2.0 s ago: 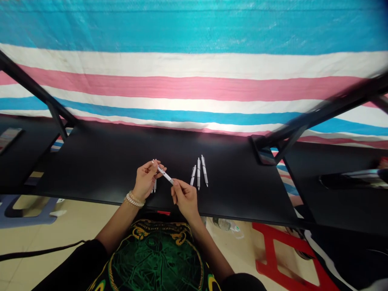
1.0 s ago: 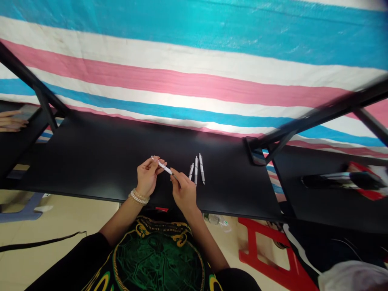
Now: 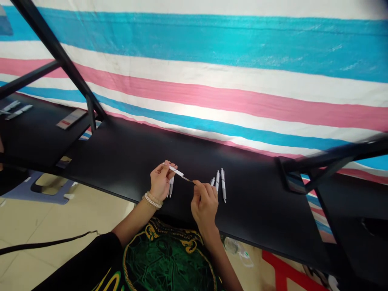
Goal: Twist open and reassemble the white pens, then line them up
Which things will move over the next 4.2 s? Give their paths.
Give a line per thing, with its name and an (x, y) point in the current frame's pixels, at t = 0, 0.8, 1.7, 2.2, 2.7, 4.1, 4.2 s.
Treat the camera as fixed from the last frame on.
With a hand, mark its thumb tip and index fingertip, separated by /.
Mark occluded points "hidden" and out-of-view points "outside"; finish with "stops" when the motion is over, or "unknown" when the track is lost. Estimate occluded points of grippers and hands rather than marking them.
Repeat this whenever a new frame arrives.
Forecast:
white pen with grey grip: (179, 174) (195, 176) (190, 174) (190, 175) (192, 176) (194, 184) (196, 184)
left hand: (169, 162)/(171, 163) (184, 165)/(185, 166) (184, 165)/(184, 167) (182, 164)/(183, 165) (180, 164)/(181, 165) (185, 165)/(194, 169) (187, 168)/(191, 166)
right hand: (197, 186)/(193, 181) (202, 189)/(198, 182) (198, 188)/(194, 180) (199, 185)/(198, 178) (197, 186)/(201, 178) (188, 195)/(186, 183) (191, 195)/(188, 184)

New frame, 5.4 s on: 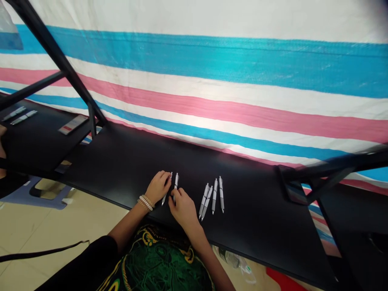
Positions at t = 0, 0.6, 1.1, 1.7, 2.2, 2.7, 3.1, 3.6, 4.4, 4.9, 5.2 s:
white pen with grey grip: (176, 185) (179, 184) (180, 183) (181, 185) (180, 181) (182, 183) (181, 177) (186, 180) (186, 184) (184, 187) (172, 190)
white pen with grey grip: (167, 189) (168, 197) (168, 197) (168, 197) (168, 197) (168, 197) (168, 197) hidden hidden hidden hidden
left hand: (169, 179)/(173, 176) (170, 176)/(172, 174) (173, 172)/(176, 172) (174, 173)/(176, 173) (173, 171)/(175, 171) (173, 171)/(175, 171) (167, 167)/(169, 167) (175, 171)/(177, 171) (177, 171)/(178, 172) (177, 172)/(179, 173) (167, 168)/(171, 175)
right hand: (173, 196)/(172, 196) (181, 196)/(178, 195) (185, 191)/(182, 190) (185, 191)/(182, 189) (188, 190)/(187, 185) (187, 190)/(184, 181) (198, 190)/(192, 182) (195, 191)/(192, 180) (193, 193)/(194, 187) (191, 194)/(189, 191) (186, 197)/(184, 192)

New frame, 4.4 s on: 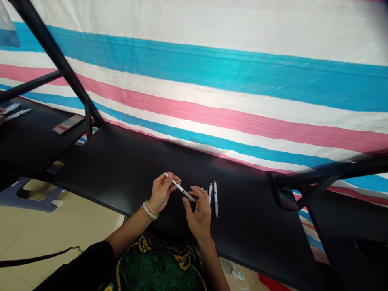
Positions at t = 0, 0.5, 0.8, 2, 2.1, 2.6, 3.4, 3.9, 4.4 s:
white pen with grey grip: (180, 188) (178, 191) (166, 195) (193, 200) stops
white pen with grey grip: hidden hidden hidden (163, 182) (163, 182) (167, 191) stops
left hand: (172, 175)/(174, 176) (172, 176)/(174, 177) (162, 171)/(166, 178) (168, 183)/(170, 176) (167, 182)/(170, 178) (172, 179)/(173, 175) (168, 176)/(170, 175) stops
right hand: (188, 197)/(188, 191) (186, 198)/(183, 195) (181, 201)/(179, 195) (175, 205)/(173, 202) (171, 204)/(169, 201) (170, 196)/(170, 189) (178, 195)/(174, 193) (178, 195)/(174, 195) (177, 197)/(173, 197)

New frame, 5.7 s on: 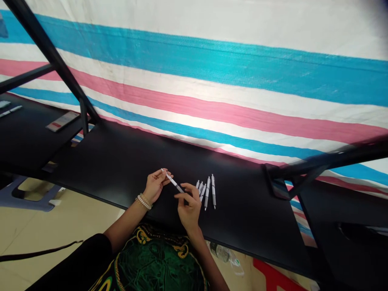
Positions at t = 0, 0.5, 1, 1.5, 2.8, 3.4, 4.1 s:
white pen with grey grip: (175, 184) (174, 182) (172, 179) (173, 180) (173, 183) (171, 186) (162, 193)
right hand: (180, 192)/(176, 191) (178, 190)/(178, 181) (191, 191)/(185, 185) (181, 189)/(178, 179) (179, 190)/(180, 182) (178, 195)/(176, 188) (168, 204)/(169, 198)

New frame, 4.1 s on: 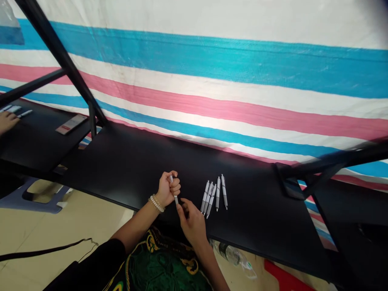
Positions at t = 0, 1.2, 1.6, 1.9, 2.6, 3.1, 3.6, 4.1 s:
white pen with grey grip: (208, 198) (193, 197) (189, 198) (189, 196) (186, 190) stops
white pen with grey grip: (205, 196) (192, 196) (187, 196) (187, 195) (183, 189) stops
white pen with grey grip: (175, 194) (184, 192) (181, 187) stops
white pen with grey grip: (211, 201) (195, 202) (191, 201) (191, 197) (189, 191) stops
white pen with grey grip: (218, 193) (198, 191) (196, 192) (194, 191) stops
white pen with grey grip: (224, 192) (200, 190) (197, 191) (197, 188) (197, 191) (201, 191) (193, 187) (184, 184)
left hand: (173, 172)/(175, 176) (194, 177)/(194, 169) (188, 222)/(191, 185) (191, 219)/(195, 189) (193, 214)/(197, 188) (193, 214)/(198, 188) (186, 183)/(185, 170) (176, 172)/(179, 173)
right hand: (180, 205)/(180, 199) (201, 199)/(200, 195) (198, 199)/(197, 194) (197, 198)/(196, 192) (198, 199)/(198, 191) (201, 199)/(200, 193) (197, 200)/(195, 192) (193, 192)/(188, 189)

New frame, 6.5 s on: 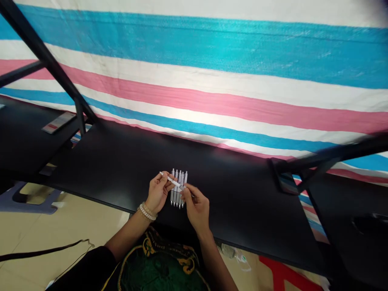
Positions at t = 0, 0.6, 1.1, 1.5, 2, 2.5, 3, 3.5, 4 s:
white pen with grey grip: (175, 183) (178, 184) (174, 181) (175, 181) (177, 184) (176, 184) (177, 186) (172, 188) (157, 186)
left hand: (167, 173)/(169, 175) (168, 175)/(170, 176) (164, 172)/(165, 173) (165, 172)/(166, 172) (169, 174)/(170, 175) (169, 174)/(170, 175) (169, 175)/(171, 176) (167, 173)/(170, 176) (154, 165)/(156, 175)
right hand: (184, 191)/(183, 183) (188, 193)/(182, 189) (195, 194)/(187, 185) (194, 193)/(188, 185) (186, 192)/(184, 183) (189, 191)/(189, 184) (186, 192)/(188, 185) (181, 196)/(179, 190) (193, 197)/(192, 192)

